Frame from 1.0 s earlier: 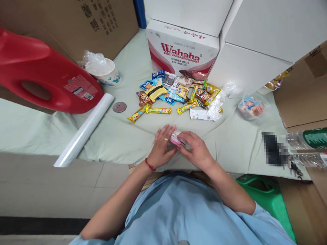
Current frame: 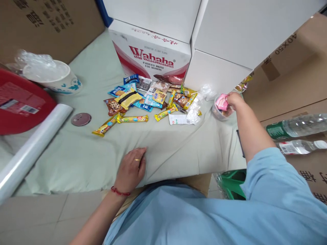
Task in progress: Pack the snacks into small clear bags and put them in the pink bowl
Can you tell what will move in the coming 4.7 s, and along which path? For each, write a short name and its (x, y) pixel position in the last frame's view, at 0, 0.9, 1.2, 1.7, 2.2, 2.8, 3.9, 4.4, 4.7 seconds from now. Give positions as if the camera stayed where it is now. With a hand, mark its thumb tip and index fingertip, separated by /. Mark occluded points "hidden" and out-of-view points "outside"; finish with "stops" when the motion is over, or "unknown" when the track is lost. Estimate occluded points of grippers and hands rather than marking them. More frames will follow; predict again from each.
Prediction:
clear plastic wrap piece: (195, 108) (195, 115) (173, 146) (165, 156) (164, 157) (161, 160) (152, 151) (150, 149) (147, 154)
left hand: (144, 158)/(149, 149) (138, 161)/(144, 155) (163, 160)/(161, 155) (166, 160)/(164, 157) (158, 158)/(158, 160) (150, 164)/(150, 151) (135, 148)/(135, 153) (138, 150)/(136, 154) (128, 148)/(127, 153)
right hand: (225, 97)/(225, 97) (195, 123)/(195, 122) (176, 145)/(179, 145) (168, 154)/(173, 155) (182, 145)/(184, 148) (176, 148)/(179, 148) (175, 145)/(177, 142) (163, 151)/(168, 156) (167, 155)/(172, 159)

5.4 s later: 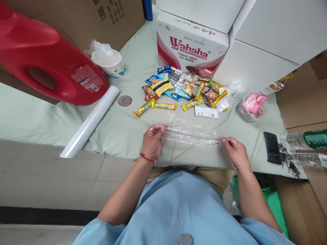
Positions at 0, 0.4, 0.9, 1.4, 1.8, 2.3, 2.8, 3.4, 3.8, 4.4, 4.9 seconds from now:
clear plastic wrap piece: (192, 135) (187, 134) (186, 134) (188, 134) (187, 133) (183, 137) (171, 139) (178, 142) (174, 144) (181, 141) (190, 135)
left hand: (166, 127)/(162, 128) (170, 133)/(166, 134) (169, 146)/(169, 143) (171, 139)/(172, 143) (168, 136)/(168, 143) (165, 136)/(170, 147) (157, 128)/(157, 136) (159, 137)/(159, 140) (165, 140)/(163, 130) (157, 123)/(156, 130) (168, 131)/(169, 124)
right hand: (222, 140)/(222, 142) (194, 128)/(193, 136) (174, 132)/(177, 137) (173, 134)/(178, 140) (179, 132)/(181, 138) (180, 134)/(183, 138) (185, 138)/(188, 142) (191, 138)/(190, 130) (179, 133)/(178, 135) (206, 126)/(206, 128) (211, 129)/(209, 129)

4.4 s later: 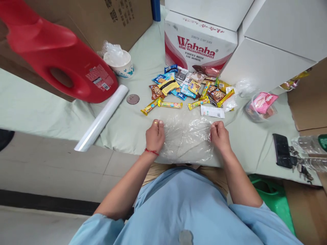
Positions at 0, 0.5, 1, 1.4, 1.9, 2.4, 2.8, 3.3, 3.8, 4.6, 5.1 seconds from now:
clear plastic wrap piece: (187, 139) (194, 135) (194, 133) (194, 132) (190, 137) stops
small yellow snack packet: (194, 86) (194, 86) (194, 86) (194, 86) (205, 84) (193, 128) (195, 129) (195, 129) hidden hidden hidden
light blue snack packet: (188, 91) (188, 91) (188, 91) (188, 91) (188, 91) (188, 91) (188, 91) (200, 87) (192, 132) stops
left hand: (163, 121)/(162, 128) (174, 129)/(175, 123) (177, 138)/(178, 122) (180, 138)/(178, 123) (178, 137)/(178, 123) stops
right hand: (212, 125)/(212, 127) (216, 129)/(214, 129) (214, 139)/(210, 136) (202, 100)/(198, 100) (203, 85)/(203, 83) (193, 134)/(190, 124) (192, 114)/(189, 110) (200, 89)/(196, 85) (192, 141)/(190, 128) (196, 136)/(192, 121) (196, 136)/(192, 121)

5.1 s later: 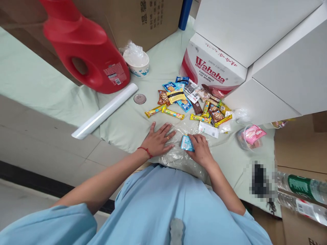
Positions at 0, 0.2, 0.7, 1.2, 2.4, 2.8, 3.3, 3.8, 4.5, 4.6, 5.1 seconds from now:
clear plastic wrap piece: (180, 151) (180, 151) (180, 151) (180, 151) (185, 142) (184, 138) (183, 136) (180, 138) (182, 140) (182, 141) (194, 142)
light blue snack packet: (188, 144) (188, 144) (194, 143) (183, 144) (186, 143) (186, 143) (188, 142) (187, 142) (183, 140) (183, 139) (187, 138)
left hand: (173, 145)/(177, 132) (173, 145)/(176, 132) (174, 146)/(177, 132) (173, 145)/(177, 132) (162, 144)/(164, 146) (158, 125)/(158, 121) (186, 147)/(192, 142) (185, 147)/(188, 146) (173, 138)/(170, 136) (175, 139)/(174, 139) (184, 150)/(193, 143)
right hand: (188, 149)/(188, 135) (189, 150)/(189, 137) (195, 149)/(194, 134) (184, 151)/(183, 136) (205, 155)/(201, 155) (207, 137)/(205, 139) (188, 124)/(188, 118) (189, 141)/(189, 142) (185, 148)/(178, 147) (185, 147)/(178, 148) (203, 147)/(206, 140)

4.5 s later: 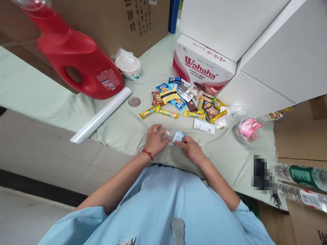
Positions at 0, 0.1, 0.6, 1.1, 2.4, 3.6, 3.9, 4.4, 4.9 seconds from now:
clear plastic wrap piece: (176, 137) (176, 138) (188, 139) (176, 134) (258, 135) stops
clear plastic wrap piece: (221, 122) (221, 122) (221, 122) (221, 122) (221, 122) (210, 134) (192, 144) (186, 145) (188, 147)
left hand: (169, 136)/(165, 135) (170, 137)/(169, 137) (180, 148)/(188, 140) (180, 150)/(185, 144) (163, 147)/(166, 145) (168, 147)/(171, 147) (194, 145)/(191, 147) (184, 148)/(184, 151) (176, 143)/(174, 145)
right hand: (181, 146)/(174, 145) (181, 145)/(174, 146) (199, 143)/(202, 136) (180, 128)/(178, 128) (265, 134)/(263, 133) (213, 137)/(212, 136) (194, 151)/(191, 146) (193, 144)/(191, 146) (201, 146)/(203, 147)

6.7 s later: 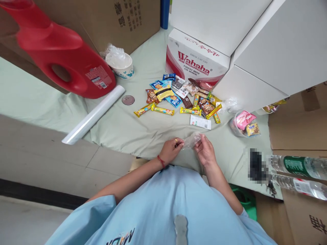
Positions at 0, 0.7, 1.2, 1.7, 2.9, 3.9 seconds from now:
clear plastic wrap piece: (192, 140) (185, 140) (176, 133) (183, 133) (182, 135) (176, 134)
left hand: (184, 144)/(185, 146) (171, 135)/(169, 137) (162, 135)/(159, 137) (167, 136)/(165, 137) (172, 133)/(167, 135) (163, 129)/(163, 127)
right hand: (200, 135)/(199, 137) (200, 135)/(201, 136) (194, 133)/(196, 132) (195, 133)/(196, 134) (186, 141)/(189, 141) (180, 139)/(180, 141)

